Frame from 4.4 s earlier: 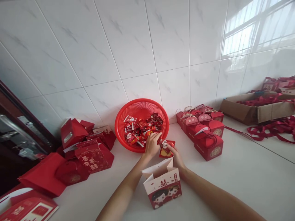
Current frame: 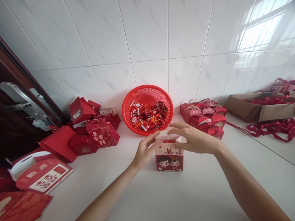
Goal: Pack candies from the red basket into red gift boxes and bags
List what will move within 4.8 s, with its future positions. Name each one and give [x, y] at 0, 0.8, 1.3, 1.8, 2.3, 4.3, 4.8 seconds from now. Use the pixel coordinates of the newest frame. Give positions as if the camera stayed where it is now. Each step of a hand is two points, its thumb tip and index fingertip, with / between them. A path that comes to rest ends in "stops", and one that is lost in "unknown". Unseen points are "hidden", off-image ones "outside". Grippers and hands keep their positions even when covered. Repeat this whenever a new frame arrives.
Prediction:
cartoon couple gift bag: [169, 155] [161, 149] [160, 149] [159, 149] [158, 149] [233, 119] [237, 119]
left hand: [161, 140]/[160, 131] [152, 136]/[151, 130] [154, 139]/[154, 138] [153, 138]/[152, 132] [152, 139]/[153, 135] [162, 153]/[164, 152] [160, 153]/[164, 152]
right hand: [171, 144]/[166, 137] [169, 134]/[165, 134] [167, 134]/[163, 133] [166, 133]/[157, 132] [164, 136]/[158, 134] [234, 105]/[240, 99] unknown

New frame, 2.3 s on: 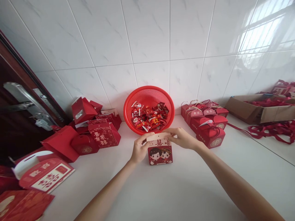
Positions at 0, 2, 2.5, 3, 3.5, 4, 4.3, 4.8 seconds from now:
cartoon couple gift bag: [159, 150] [234, 121] [238, 120] stops
red floral gift bag: [104, 133] [104, 133] [104, 133] [108, 135] [107, 136] [149, 159] [149, 155] [151, 158]
left hand: [153, 139]/[154, 135] [163, 154]/[165, 153] [162, 154]/[165, 153] [106, 120]/[104, 117] [101, 131]/[100, 132] [143, 140]/[144, 138] [142, 133]/[145, 133] [150, 124]/[153, 119]
right hand: [165, 137]/[159, 135] [236, 107]/[241, 100] unknown

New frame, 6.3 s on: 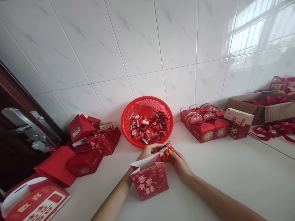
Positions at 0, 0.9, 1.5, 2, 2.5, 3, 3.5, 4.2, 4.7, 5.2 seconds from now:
white and red candy packet: hidden hidden hidden hidden [152, 139] [144, 129] [146, 124] stops
left hand: [165, 153]/[165, 144] [147, 148]/[148, 146] [147, 144]/[148, 140] [154, 146]/[152, 140] [150, 142]/[148, 140] [140, 134]/[143, 131] [144, 125]/[148, 121] [158, 128]/[160, 129] [164, 149]/[162, 147] [148, 141]/[150, 141]

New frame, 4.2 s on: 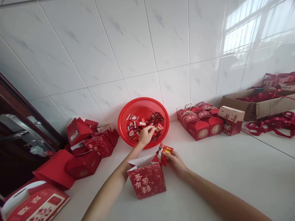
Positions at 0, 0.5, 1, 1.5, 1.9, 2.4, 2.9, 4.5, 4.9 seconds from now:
white and red candy packet: [142, 124] [142, 124] [142, 124] [142, 124] [142, 124] [142, 124] hidden hidden [143, 144]
left hand: [154, 128]/[156, 129] [160, 149]/[159, 147] [145, 142]/[147, 142] [137, 133]/[140, 134] [143, 131]/[144, 131] [146, 132]/[146, 130] [143, 126]/[143, 130] unknown
right hand: [163, 151]/[161, 153] [165, 149]/[162, 146] [164, 149]/[161, 147] [163, 150]/[161, 150] [163, 151]/[161, 150] [163, 151]/[161, 151] [163, 151]/[161, 151] [166, 149]/[165, 149] [166, 149]/[164, 147]

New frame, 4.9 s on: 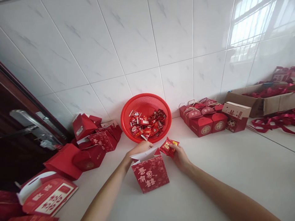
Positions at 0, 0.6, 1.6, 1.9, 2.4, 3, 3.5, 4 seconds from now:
white and red candy packet: [145, 139] [146, 116] stops
left hand: [154, 151]/[152, 150] [146, 123]/[146, 124] [160, 144]/[159, 138] [164, 146]/[158, 149] [164, 153]/[161, 154] [161, 141]/[160, 147] [157, 135]/[154, 140] [153, 121]/[154, 123]
right hand: [168, 144]/[166, 143] [167, 144]/[166, 143] [168, 143]/[165, 141] [168, 143]/[165, 142] [166, 144]/[164, 145] [163, 150]/[163, 145] [164, 146]/[162, 145] [165, 147]/[164, 146]

